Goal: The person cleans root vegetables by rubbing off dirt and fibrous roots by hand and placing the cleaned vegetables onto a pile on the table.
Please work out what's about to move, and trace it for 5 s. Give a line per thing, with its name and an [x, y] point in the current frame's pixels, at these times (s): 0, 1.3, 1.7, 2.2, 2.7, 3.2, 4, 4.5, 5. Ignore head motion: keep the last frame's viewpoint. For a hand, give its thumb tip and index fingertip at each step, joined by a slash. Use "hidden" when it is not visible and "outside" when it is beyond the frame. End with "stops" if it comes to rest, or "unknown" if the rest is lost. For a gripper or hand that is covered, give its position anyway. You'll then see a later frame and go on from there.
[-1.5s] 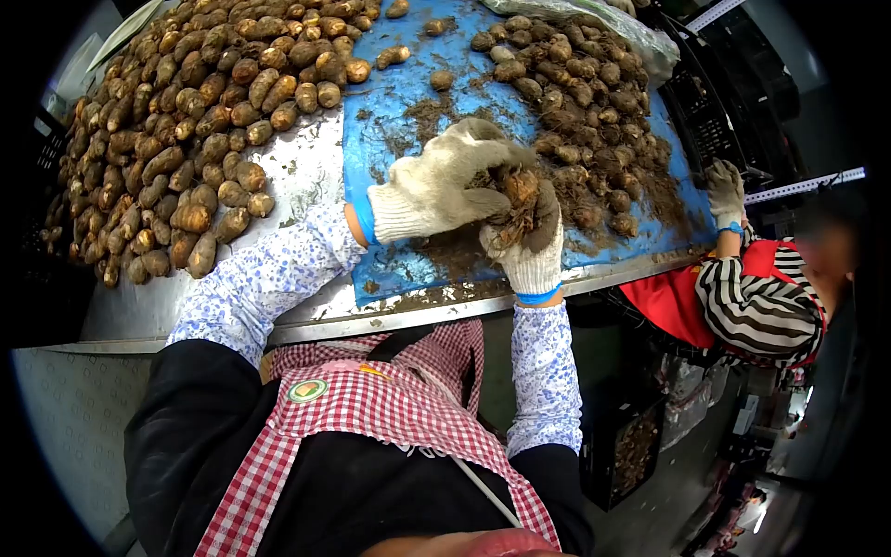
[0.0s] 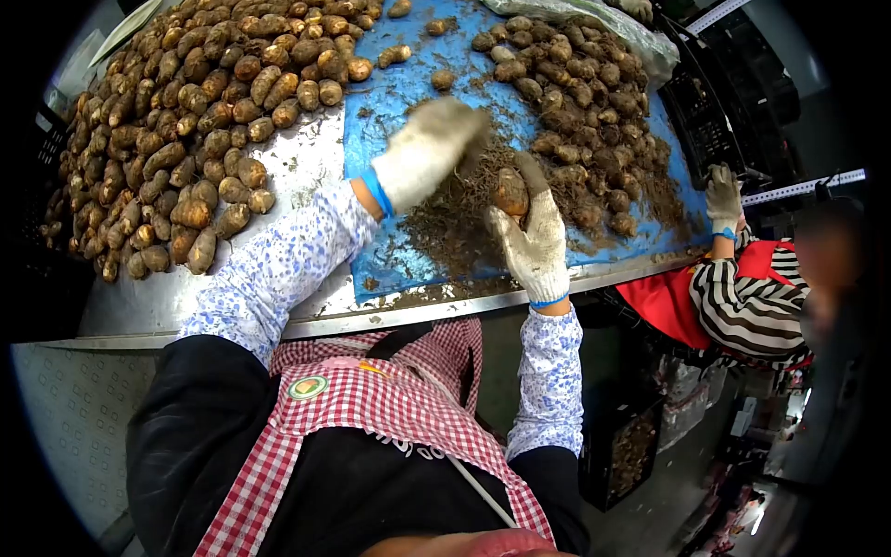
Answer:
oval brown taro: [511, 192] [322, 216] stops
round reddish-brown taro: hidden [448, 78] [495, 104] [535, 129] [528, 163] hidden hidden [374, 160] [417, 168]
taro with a pale tip: hidden hidden hidden hidden hidden hidden [513, 176] [500, 172] [501, 192]
left hand: [483, 126]/[475, 142] [380, 59]/[389, 35] [356, 38]/[362, 21] [185, 4]/outside [520, 136]/[536, 150] [530, 168]/[531, 136] [496, 153]/[492, 150] [489, 154]/[513, 181] [492, 176]/[496, 162]
right hand: [493, 208]/[521, 157] [466, 82]/[450, 73] [524, 158]/[515, 137] [548, 142]/[566, 134] [548, 179]/[555, 160] [546, 164]/[533, 159] [543, 178]/[535, 169] [512, 198]/[520, 198] [519, 195]/[523, 167]

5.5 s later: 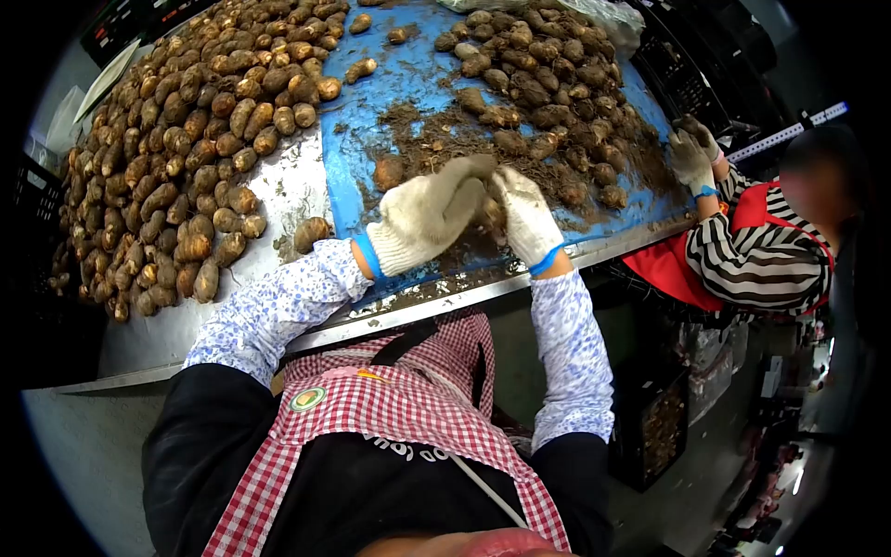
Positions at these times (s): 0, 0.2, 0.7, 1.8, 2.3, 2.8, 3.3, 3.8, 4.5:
taro with a pale tip: [491, 209] [487, 176] hidden [485, 193] [483, 181] [500, 192] [500, 195] [478, 181] [431, 174]
left hand: [469, 192]/[478, 174] [462, 152]/[482, 148] [477, 167]/[481, 151] [479, 179]/[481, 182] [457, 166]/[466, 147] [433, 137]/[435, 120] [472, 187]/[473, 162] [442, 164]/[464, 161] [452, 178]/[455, 174]
right hand: [493, 187]/[480, 184] [506, 188]/[497, 170] [492, 192]/[486, 173] [501, 183]/[515, 162] [530, 177]/[508, 160] [492, 210]/[513, 173] [491, 191]/[503, 172] [498, 164]/[512, 160] [466, 193]/[472, 175]

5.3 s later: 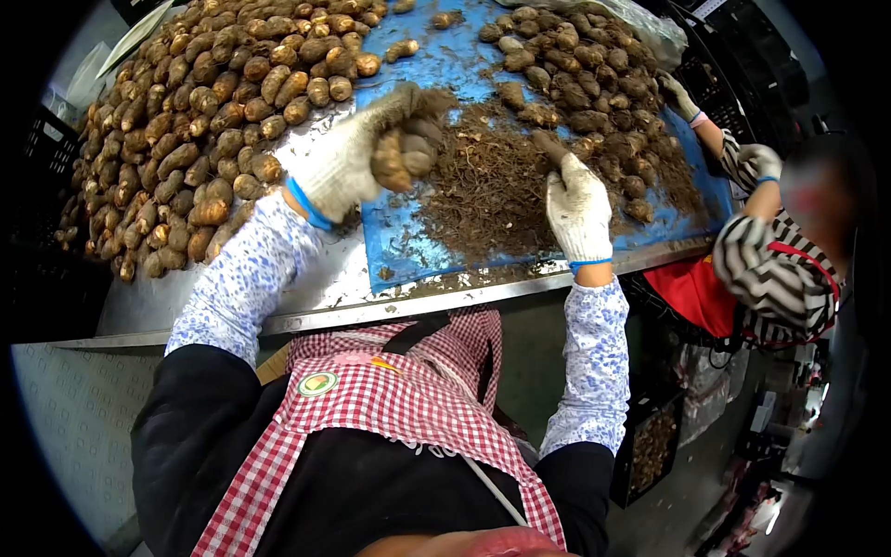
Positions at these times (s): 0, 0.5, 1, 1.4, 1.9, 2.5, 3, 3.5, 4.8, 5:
hairy brown taro: [511, 95] [511, 95] [511, 95] [511, 95] [511, 95] [500, 77] [516, 118] [532, 167] [554, 131] [545, 146]
left hand: [432, 117]/[446, 124] [440, 183]/[459, 139] [287, 109]/[292, 63] [239, 78]/[237, 40] [214, 172]/[227, 153] [473, 62]/[469, 59] [542, 141]/[536, 117] [533, 127]/[534, 123] [535, 118]/[536, 114] [532, 112]/[534, 130]
right hand: [560, 171]/[545, 143] [490, 154]/[485, 113] [494, 136]/[492, 117] [392, 120]/[398, 97] [519, 135]/[523, 126] [519, 77]/[525, 58] [559, 137]/[530, 134] [551, 136]/[526, 137] [551, 142]/[561, 132] [549, 154]/[558, 152]

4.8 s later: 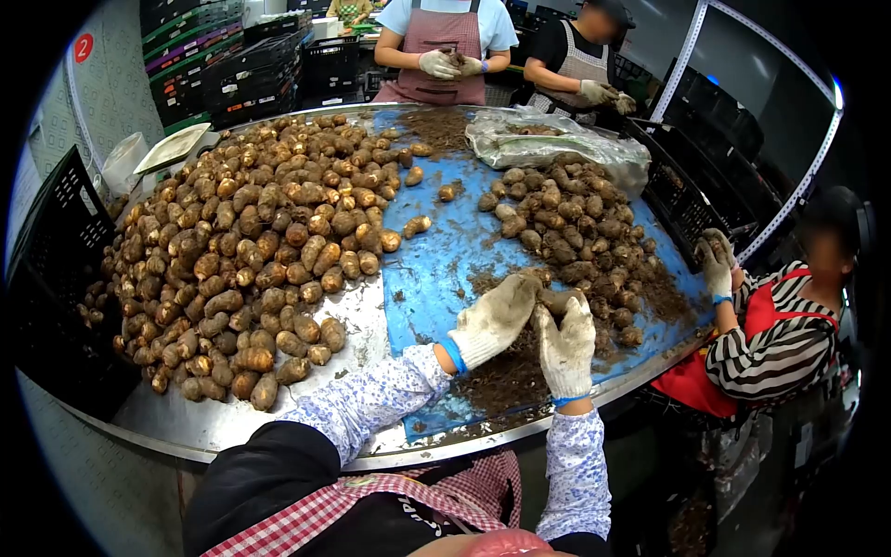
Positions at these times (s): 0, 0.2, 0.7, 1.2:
left hand: [532, 289]/[532, 282] [530, 285]/[532, 297] [524, 278]/[533, 272] [508, 273]/[527, 292]
right hand: [546, 309]/[553, 299] [545, 319]/[552, 316] [540, 311]/[543, 321] [560, 321]/[556, 306]

